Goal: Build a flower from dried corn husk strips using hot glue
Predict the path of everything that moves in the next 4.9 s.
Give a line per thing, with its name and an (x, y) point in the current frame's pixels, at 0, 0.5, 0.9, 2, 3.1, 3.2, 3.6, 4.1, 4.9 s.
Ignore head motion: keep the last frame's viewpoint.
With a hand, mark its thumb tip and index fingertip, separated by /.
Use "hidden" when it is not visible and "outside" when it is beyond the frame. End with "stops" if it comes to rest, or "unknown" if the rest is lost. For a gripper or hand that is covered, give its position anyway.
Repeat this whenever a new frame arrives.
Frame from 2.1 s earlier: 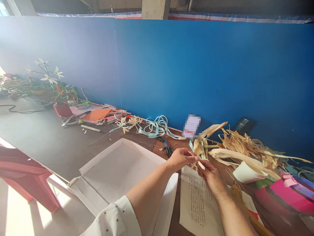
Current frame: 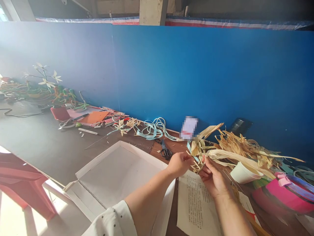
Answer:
small corn husk flower: (198, 163) (200, 161) (203, 159) (199, 159) (198, 160) (198, 159) (197, 159) (198, 159) (203, 163)
left hand: (194, 159)/(193, 162) (198, 162)/(198, 161) (202, 160)/(200, 159) (195, 150)/(192, 156) (198, 158)/(196, 160) (197, 157)/(196, 160) (200, 160)/(196, 161) (198, 160)/(196, 160) (201, 162)/(203, 163)
right hand: (206, 160)/(204, 156) (202, 160)/(202, 158) (205, 161)/(204, 158) (202, 161)/(202, 160) (198, 161)/(200, 155) (197, 161)/(199, 156) (195, 161)/(196, 156) (195, 161)/(195, 159) (198, 164)/(196, 158)

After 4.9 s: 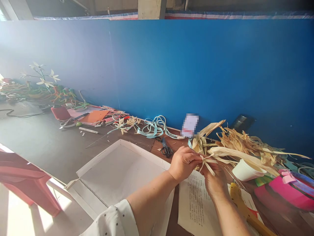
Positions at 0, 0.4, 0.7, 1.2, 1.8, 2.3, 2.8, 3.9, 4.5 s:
small corn husk flower: (204, 161) (202, 159) (195, 156) (194, 156) (194, 157) (194, 158) stops
left hand: (202, 160)/(204, 161) (201, 156)/(200, 157) (198, 152)/(194, 155) stops
right hand: (199, 162)/(198, 156) (198, 160)/(197, 157) (196, 159)/(192, 158) (196, 162)/(194, 160) (196, 163)/(194, 160) (195, 163)/(193, 161) (194, 164)/(193, 161) (193, 164)/(192, 161) (192, 162)/(191, 159)

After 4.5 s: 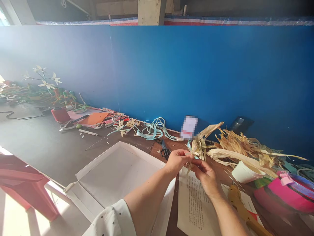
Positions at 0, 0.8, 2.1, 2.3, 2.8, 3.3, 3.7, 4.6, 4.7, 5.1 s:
small corn husk flower: (191, 161) (190, 157) (192, 159) (192, 159) (193, 159) (198, 161) (197, 160) (200, 167) (200, 167) (202, 171)
left hand: (196, 155)/(192, 157) (193, 153)/(189, 156) (197, 156)/(193, 159) (195, 156)/(192, 159) (196, 156)/(192, 159) (199, 161)/(195, 162) (198, 159)/(196, 161) (202, 169)/(202, 168) (203, 170)/(202, 169) (205, 175)/(204, 173)
right hand: (191, 164)/(190, 161) (190, 162)/(187, 159) (198, 161)/(198, 167) (196, 162)/(195, 168) (198, 160)/(196, 166) (202, 160)/(201, 165) (202, 160)/(200, 163) (204, 159)/(203, 165) (206, 158)/(201, 162) (200, 161)/(200, 164)

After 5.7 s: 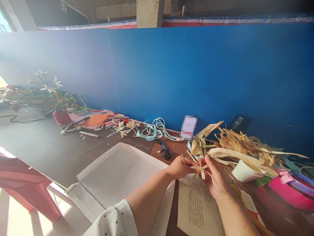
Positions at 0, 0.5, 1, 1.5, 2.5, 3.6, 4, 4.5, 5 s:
small corn husk flower: (201, 168) (195, 159) (193, 159) (193, 161) (197, 160) (197, 159) stops
left hand: (203, 172)/(203, 171) (195, 157)/(193, 159) (196, 159)/(195, 160) (196, 159)/(197, 161) (196, 161)/(194, 163) (196, 160)/(194, 161) (196, 158)/(193, 159) stops
right hand: (205, 158)/(200, 159) (199, 160)/(197, 158) (194, 162)/(193, 162) (195, 162)/(193, 159) (195, 165)/(192, 164) (194, 163)/(192, 162) (194, 163)/(191, 160) stops

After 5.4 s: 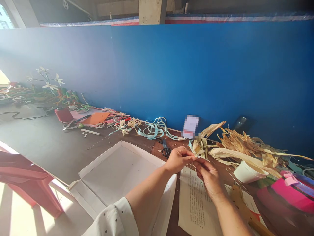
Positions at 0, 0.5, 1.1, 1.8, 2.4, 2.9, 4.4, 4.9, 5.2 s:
small corn husk flower: (196, 157) (197, 158) (197, 159) (200, 163) (200, 163) (200, 163) (198, 160) stops
left hand: (197, 158)/(194, 158) (197, 158)/(196, 157) (198, 159)/(196, 157) (200, 164)/(199, 163) (200, 164)/(200, 164) (201, 166)/(200, 164) (198, 159)/(197, 159) stops
right hand: (195, 163)/(194, 159) (197, 162)/(195, 157) (195, 162)/(195, 159) (206, 159)/(202, 159) (201, 159)/(202, 160) (209, 157)/(202, 156) (202, 161)/(202, 162) stops

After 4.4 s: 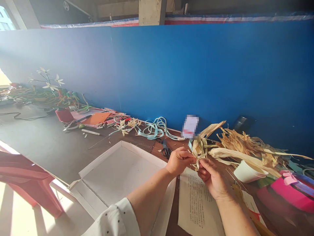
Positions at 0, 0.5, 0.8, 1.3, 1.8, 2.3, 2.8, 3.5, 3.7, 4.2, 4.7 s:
small corn husk flower: (198, 159) (198, 160) (198, 160) (196, 159) (196, 159) (194, 158) (195, 162) (192, 157) (194, 157) (197, 161) (198, 162)
left hand: (198, 159)/(197, 159) (198, 160)/(197, 159) (198, 159)/(197, 159) (196, 157)/(195, 158) (196, 158)/(195, 158) (193, 155)/(193, 155) (195, 158)/(196, 158) (192, 154)/(191, 154) (195, 158)/(193, 157) (201, 164)/(199, 163) (201, 164)/(199, 163)
right hand: (201, 161)/(201, 162) (200, 161)/(201, 163) (202, 160)/(201, 162) (197, 162)/(196, 163) (197, 161)/(196, 164) (201, 159)/(195, 164) (199, 162)/(202, 168) (207, 155)/(200, 160) (207, 155)/(201, 155) (200, 159)/(199, 160) (199, 160)/(200, 161)

